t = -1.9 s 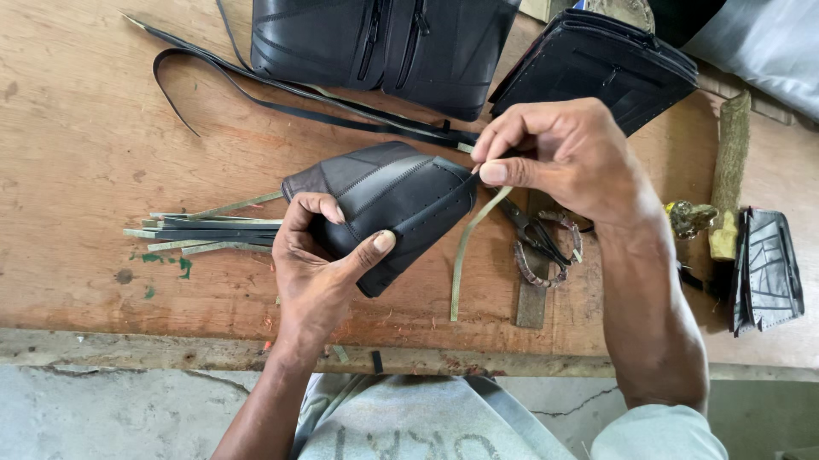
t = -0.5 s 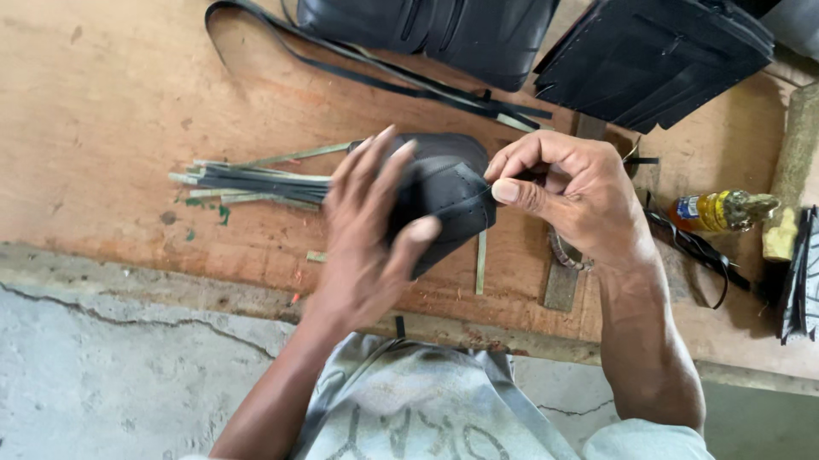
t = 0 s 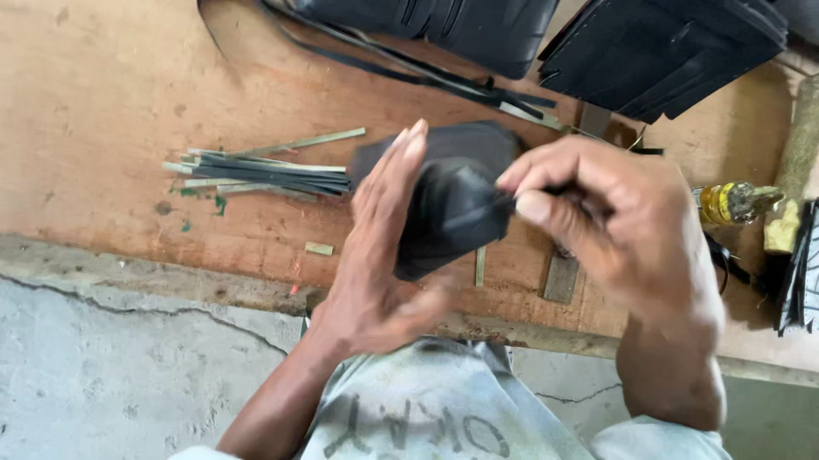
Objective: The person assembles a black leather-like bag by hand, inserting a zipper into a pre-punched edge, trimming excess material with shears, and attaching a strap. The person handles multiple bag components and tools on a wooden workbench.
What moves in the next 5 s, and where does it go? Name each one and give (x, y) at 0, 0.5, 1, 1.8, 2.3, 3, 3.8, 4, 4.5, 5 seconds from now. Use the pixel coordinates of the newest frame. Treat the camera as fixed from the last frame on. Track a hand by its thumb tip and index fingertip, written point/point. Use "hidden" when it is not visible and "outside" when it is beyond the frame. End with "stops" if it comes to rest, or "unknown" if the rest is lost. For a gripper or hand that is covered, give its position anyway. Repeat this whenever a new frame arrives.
black leather-like zip pouch: (442, 198) (451, 196) (420, 194) (443, 195) (478, 194) (464, 179) (449, 179) (455, 180) (448, 182) (448, 183)
thin black trim strip with pale backing: (499, 201) (486, 246) (468, 241) (479, 246) (483, 243) (459, 246) (440, 259) (433, 261) (446, 243) (442, 240)
left hand: (439, 275)/(409, 165) (491, 256)/(477, 205) (483, 265)/(475, 205) (485, 267)/(482, 207) (485, 274)/(482, 207) (448, 267)/(462, 214) (425, 271)/(435, 195) (425, 267)/(429, 191) (415, 267)/(421, 185) (403, 277)/(412, 172)
right hand: (520, 199)/(519, 192) (479, 246)/(503, 239) (484, 255)/(512, 251) (498, 242)/(526, 242) (492, 251)/(512, 235) (468, 238)/(492, 238) (451, 252)/(473, 247) (441, 254)/(455, 253) (471, 238)/(486, 224) (468, 233)/(487, 219)

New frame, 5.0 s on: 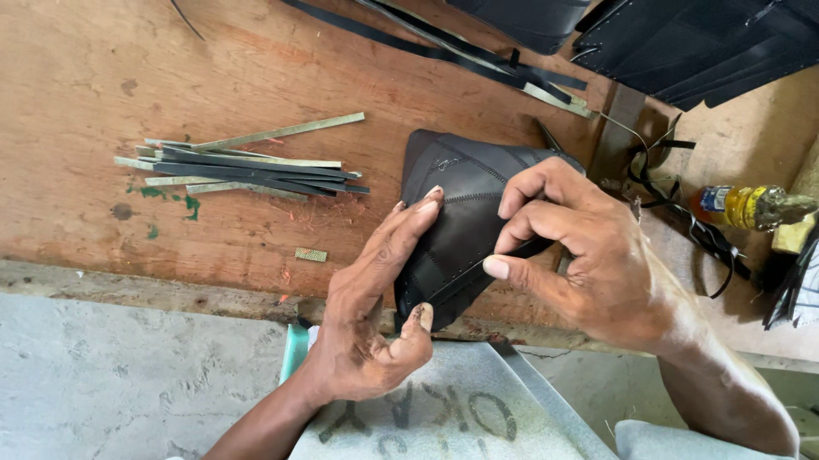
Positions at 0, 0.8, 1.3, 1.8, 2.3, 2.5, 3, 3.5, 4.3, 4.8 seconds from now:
black leather-like zip pouch: (471, 217) (476, 221) (477, 222) (478, 221) (472, 237) (477, 239) (481, 246) (478, 249) (481, 251) (595, 259)
thin black trim strip with pale backing: (458, 284) (488, 257) (497, 248) (495, 250) (530, 225) (548, 214) (557, 203) (557, 202) (540, 209) (630, 287)
left hand: (409, 323)/(428, 204) (450, 279)/(448, 196) (440, 280)/(448, 203) (441, 280)/(448, 202) (530, 223)/(522, 105) (535, 226)/(538, 142) (531, 226)/(537, 152) (527, 226)/(529, 159) (530, 230)/(530, 163) (581, 332)/(666, 216)
right hand: (489, 275)/(510, 257) (525, 240)/(555, 225) (546, 220)/(561, 205) (541, 219)/(559, 204) (538, 219)/(577, 200) (573, 208)/(596, 202) (604, 183)/(606, 181) (605, 181)/(605, 176) (577, 179)/(566, 175) (682, 290)/(654, 270)

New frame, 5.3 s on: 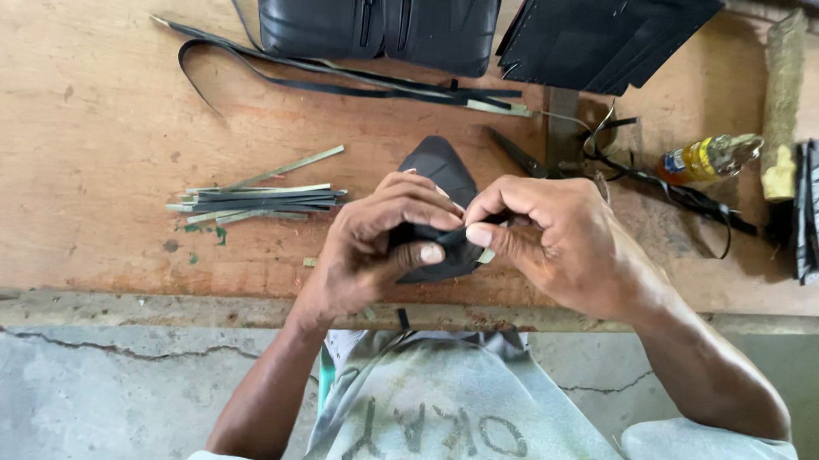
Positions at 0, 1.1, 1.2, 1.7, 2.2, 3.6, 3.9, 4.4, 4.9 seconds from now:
black leather-like zip pouch: (433, 217) (449, 235) (451, 235) (464, 234) (472, 227) (471, 239) (463, 239) (458, 254) (448, 264)
thin black trim strip with pale backing: (458, 236) (476, 312) (478, 312) (482, 308) (479, 299) (479, 278) (472, 281) (477, 277) (469, 285)
left hand: (456, 261)/(459, 222) (473, 317)/(477, 266) (474, 318)/(476, 268) (485, 324)/(482, 264) (466, 310)/(472, 254) (436, 332)/(479, 297) (435, 331)/(468, 301) (432, 342)/(459, 302) (422, 360)/(448, 320)
right hand: (471, 240)/(476, 223) (511, 320)/(535, 321) (509, 318)/(538, 319) (511, 303)/(529, 310) (494, 293)/(518, 295) (493, 262)/(495, 251) (484, 264)/(488, 253) (499, 247)/(504, 239) (496, 247)/(496, 240)

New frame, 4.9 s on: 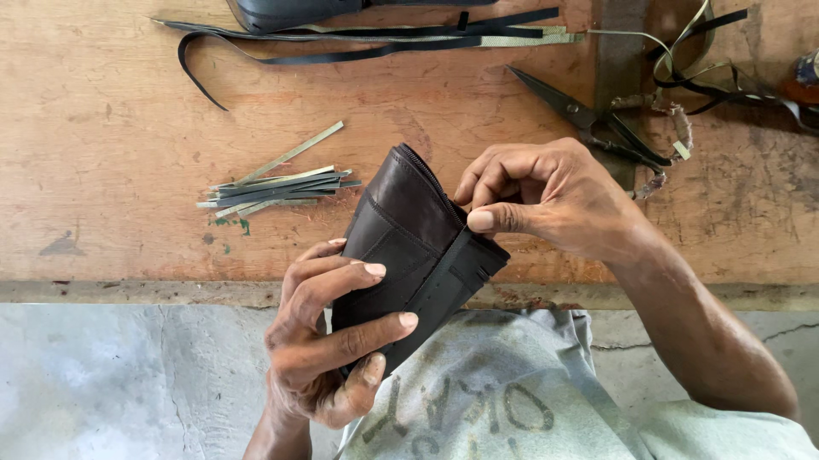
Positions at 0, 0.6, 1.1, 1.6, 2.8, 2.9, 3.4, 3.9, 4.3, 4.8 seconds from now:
black leather-like zip pouch: (407, 256) (409, 261) (395, 294) (342, 146) (399, 146) (401, 145) (416, 154) (417, 148) (425, 146) (430, 149)
thin black trim strip with pale backing: (438, 276) (430, 278) (411, 283) (357, 222) (436, 124) (435, 127) (468, 155) (467, 148) (473, 143) (480, 158)
large shears with wrapped handles: (601, 130) (601, 130) (601, 130) (601, 130) (576, 143) (573, 144) (636, 226) (591, 306) (536, 207) (596, 318)
left hand: (380, 364)/(404, 321) (378, 374)/(402, 330) (434, 326)/(417, 217) (294, 174)/(201, 67) (403, 238)/(384, 174) (400, 229)/(383, 170) (423, 227)/(411, 174) (416, 233)/(410, 164) (429, 233)/(420, 164) (434, 231)/(432, 174)
right hand: (475, 226)/(480, 215) (464, 226)/(467, 217) (427, 266)/(434, 256) (484, 143)/(487, 116) (584, 175)/(609, 115) (580, 175)/(600, 129) (598, 258)/(605, 244) (577, 326)/(573, 310) (507, 250)/(556, 233) (574, 354)/(574, 320)

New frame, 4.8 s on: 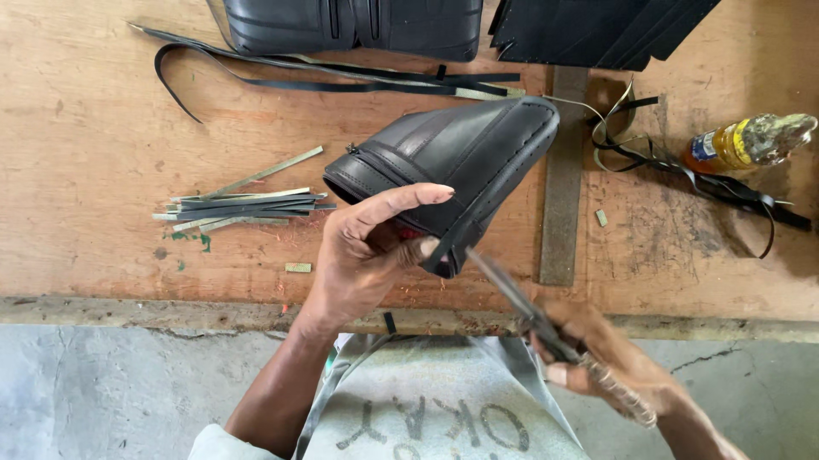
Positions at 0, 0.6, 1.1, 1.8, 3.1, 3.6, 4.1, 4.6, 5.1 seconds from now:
black leather-like zip pouch: (445, 172) (448, 183) (447, 182) (448, 188) (465, 156) (558, 186) (540, 160) (552, 163) (538, 192)
large shears with wrapped handles: (563, 342) (545, 343) (545, 346) (547, 343) (628, 221) stops
left hand: (439, 246)/(445, 194) (438, 262)/(445, 205) (433, 274)/(440, 210) (432, 278)/(445, 212) (396, 232)/(389, 196) (406, 251)/(408, 225) (370, 238)/(370, 211) (381, 237)/(378, 199) (382, 245)/(384, 201)
right hand: (546, 374)/(541, 345) (534, 380)/(540, 362) (535, 378)/(546, 366) (547, 375)/(553, 367) (536, 352)/(513, 289) (503, 263)/(502, 267) (492, 194)/(492, 176) (526, 171)/(528, 152) (514, 197)/(514, 177)

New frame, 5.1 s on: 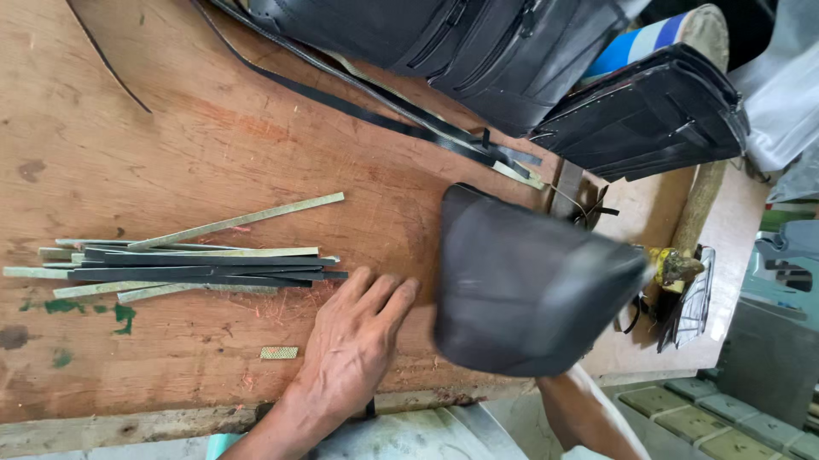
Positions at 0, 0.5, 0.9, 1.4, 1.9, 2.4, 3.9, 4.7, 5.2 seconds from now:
black leather-like zip pouch: (527, 284) (556, 276) (526, 289) (562, 282) (567, 277) (576, 274) (557, 282) (574, 302) (581, 292)
left hand: (392, 324)/(415, 275) (400, 332)/(424, 284) (402, 332)/(425, 281) (396, 345)/(420, 286) (406, 332)/(419, 296) (406, 329)/(417, 296) (406, 314)/(424, 258) stops
right hand: (503, 279)/(503, 258) (514, 272)/(517, 252) (495, 293)/(495, 270) (527, 282)/(532, 259) (538, 275)/(543, 251) (544, 279)/(550, 253) (513, 285)/(520, 257) (533, 303)/(541, 273) (541, 298)/(548, 268)

